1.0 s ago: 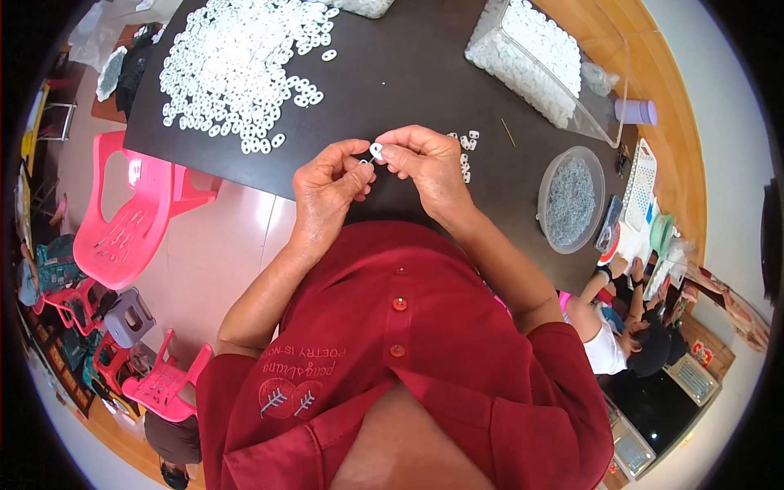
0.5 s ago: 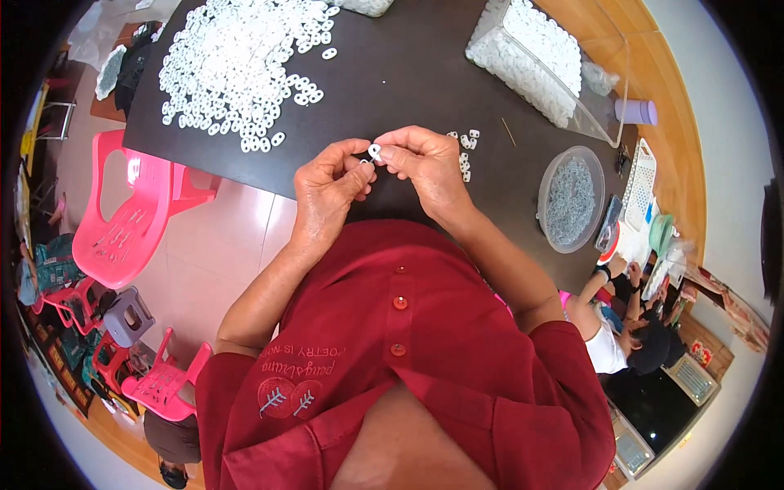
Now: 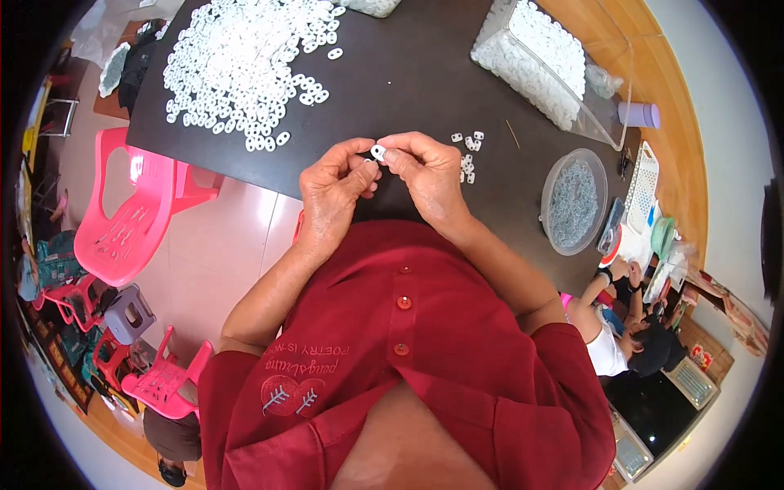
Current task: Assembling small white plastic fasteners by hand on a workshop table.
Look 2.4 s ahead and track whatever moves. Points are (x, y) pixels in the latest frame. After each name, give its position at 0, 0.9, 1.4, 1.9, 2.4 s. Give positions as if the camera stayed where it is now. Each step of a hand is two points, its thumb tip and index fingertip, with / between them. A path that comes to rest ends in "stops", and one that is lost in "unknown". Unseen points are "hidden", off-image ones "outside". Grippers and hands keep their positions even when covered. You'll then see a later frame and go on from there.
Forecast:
right hand: (387, 152)/(382, 143) (384, 158)/(378, 148) (386, 161)/(381, 151) (384, 165)/(377, 154) (374, 173)/(375, 154)

